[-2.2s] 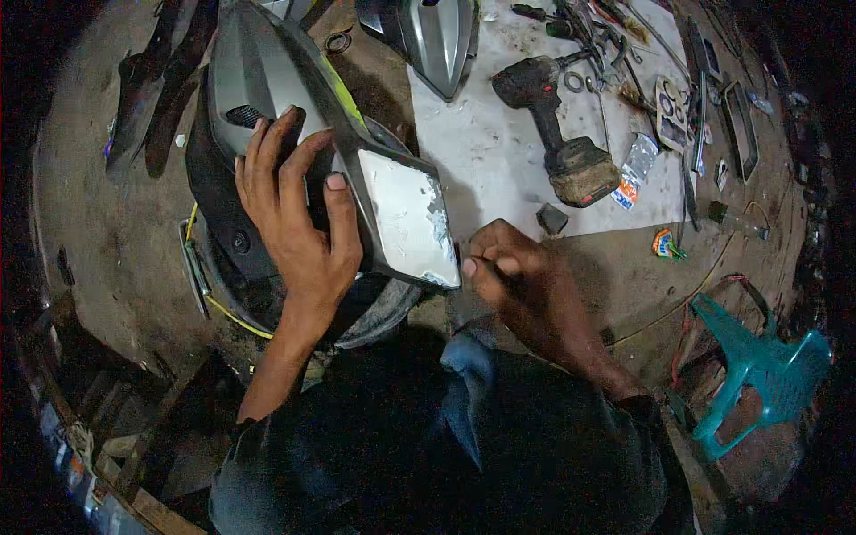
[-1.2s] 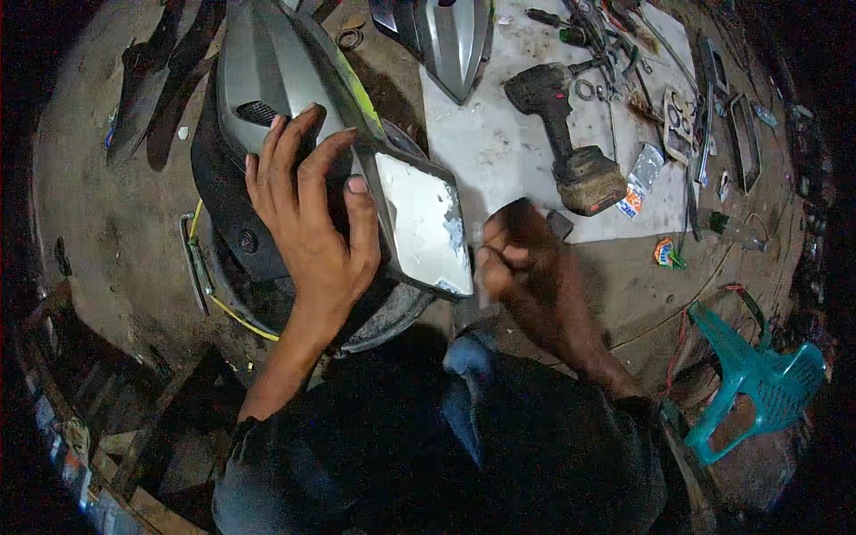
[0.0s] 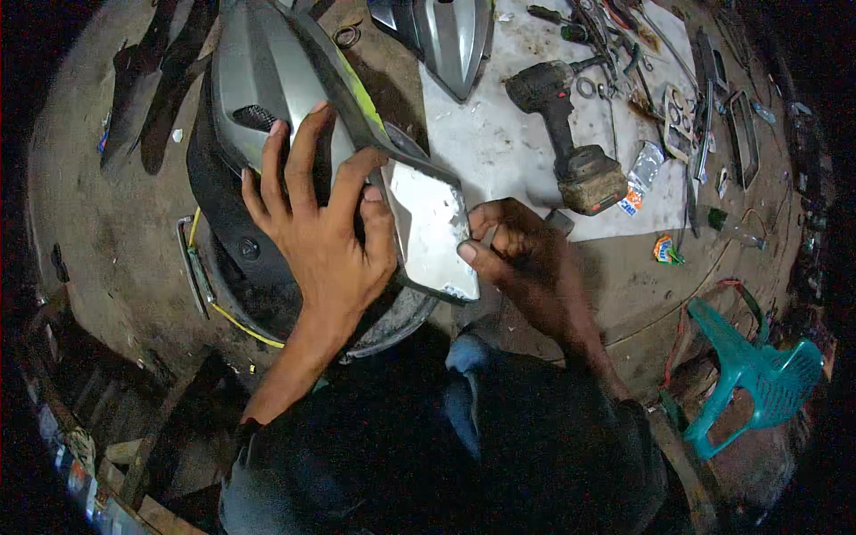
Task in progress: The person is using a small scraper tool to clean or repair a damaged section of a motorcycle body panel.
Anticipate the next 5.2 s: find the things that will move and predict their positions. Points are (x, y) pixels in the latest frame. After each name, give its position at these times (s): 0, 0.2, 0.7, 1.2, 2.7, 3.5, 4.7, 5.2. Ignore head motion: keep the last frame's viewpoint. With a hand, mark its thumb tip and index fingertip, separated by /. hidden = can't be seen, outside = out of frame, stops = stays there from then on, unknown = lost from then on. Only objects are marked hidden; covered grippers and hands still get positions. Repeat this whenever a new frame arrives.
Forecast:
silver motorcycle body panel with white patch: (337, 144) (340, 140) (333, 145) (340, 144) (343, 146) (342, 149) (354, 143) (355, 143)
small thin metal scraper blade: (487, 238) hidden hidden hidden hidden hidden (456, 233) (457, 236)
right hand: (463, 243)/(478, 233) (455, 228)/(476, 218) (461, 234)/(484, 236) (445, 215)/(472, 226) (450, 189)/(450, 211) (461, 270)/(477, 277) (465, 238)/(467, 225) (466, 238)/(463, 227)

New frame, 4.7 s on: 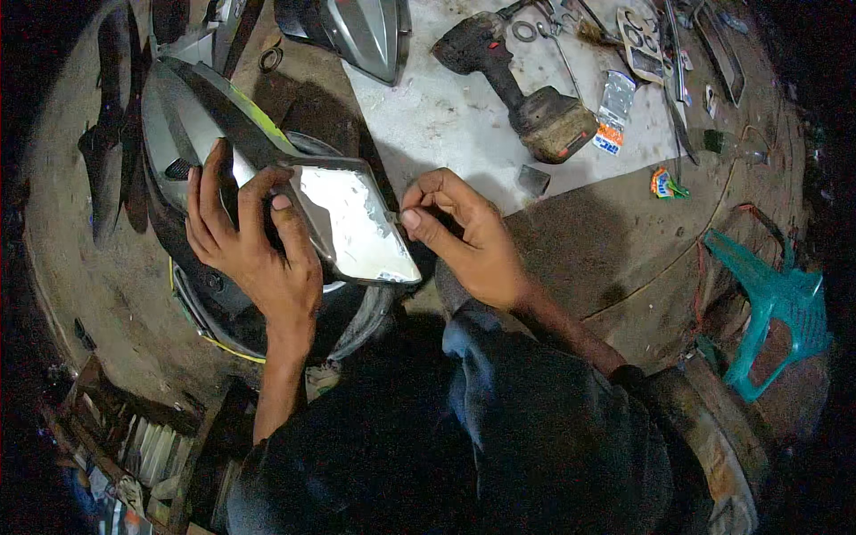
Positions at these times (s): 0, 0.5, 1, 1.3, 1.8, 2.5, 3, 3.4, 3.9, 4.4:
small thin metal scraper blade: (396, 218) (398, 220) (398, 217) (402, 231) (403, 220) (407, 226) (409, 231) (413, 247) (428, 266) (428, 218)
right hand: (404, 220)/(408, 207) (405, 221)/(404, 209) (406, 222)/(405, 210) (409, 235)/(410, 225) (407, 224)/(409, 215) (412, 229)/(411, 220) (414, 234)/(413, 222) (420, 250)/(419, 237) (433, 274)/(431, 259) (423, 232)/(423, 218)

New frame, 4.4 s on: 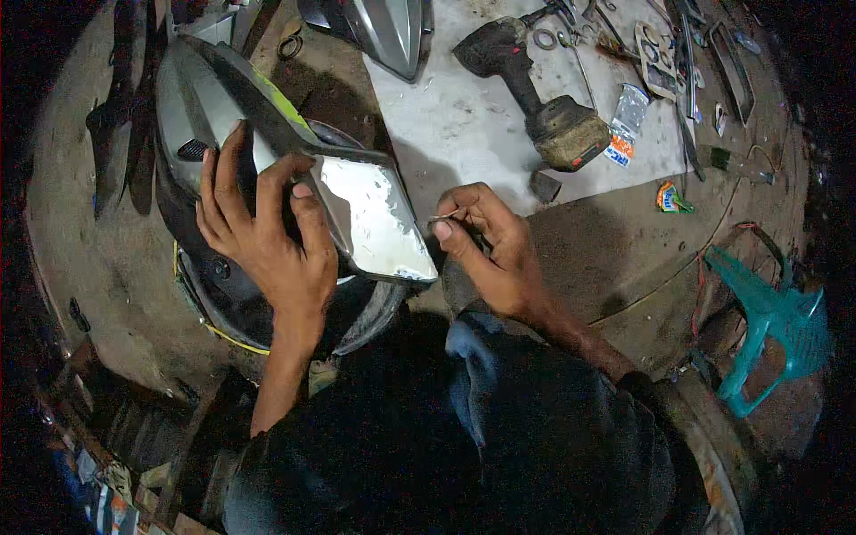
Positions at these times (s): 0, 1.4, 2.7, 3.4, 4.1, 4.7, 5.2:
small thin metal scraper blade: (444, 217) (452, 262) (449, 252) (464, 246) (470, 267) (450, 278) (449, 274)
right hand: (439, 230)/(439, 217) (450, 277)/(452, 259) (446, 268)/(446, 248) (460, 256)/(456, 247) (476, 282)/(467, 262) (460, 292)/(464, 267) (459, 283)/(466, 270)

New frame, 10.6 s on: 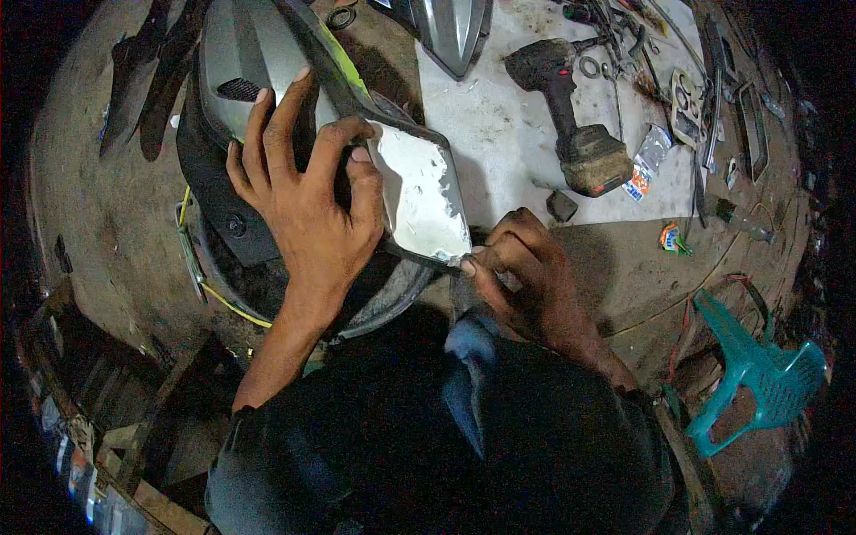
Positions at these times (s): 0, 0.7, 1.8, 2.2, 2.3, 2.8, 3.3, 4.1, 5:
small thin metal scraper blade: (460, 259) (514, 181) (471, 261) (473, 254) (469, 254) (468, 260) (468, 259) (470, 258) (477, 242)
right hand: (471, 269)/(484, 258) (505, 192)/(508, 179) (487, 265)/(483, 256) (485, 260)/(481, 246) (484, 261)/(482, 248) (482, 264)/(481, 253) (480, 266)/(479, 253) (483, 267)/(482, 253) (503, 248)/(496, 233)

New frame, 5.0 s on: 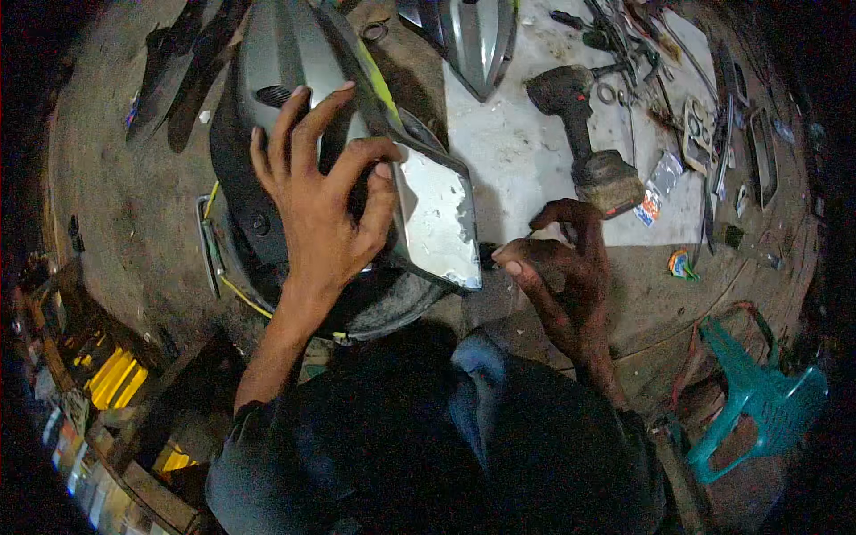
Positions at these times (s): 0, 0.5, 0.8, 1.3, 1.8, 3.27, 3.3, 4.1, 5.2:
small thin metal scraper blade: (490, 255) (515, 233) (502, 242) (485, 253) (490, 259) (476, 258) (474, 259) (476, 256) (477, 238)
left hand: (377, 169)/(383, 154) (398, 207)/(393, 163) (443, 253)/(394, 153) (378, 172)/(385, 124) (381, 164)/(386, 126) (365, 160)/(374, 128) stops
right hand: (514, 263)/(508, 248) (504, 279)/(509, 245) (497, 276)/(516, 216) (484, 286)/(498, 226) (485, 287)/(506, 228) (478, 292)/(482, 238) (478, 291)/(482, 237) (486, 295)/(475, 271) (484, 270)/(481, 207)

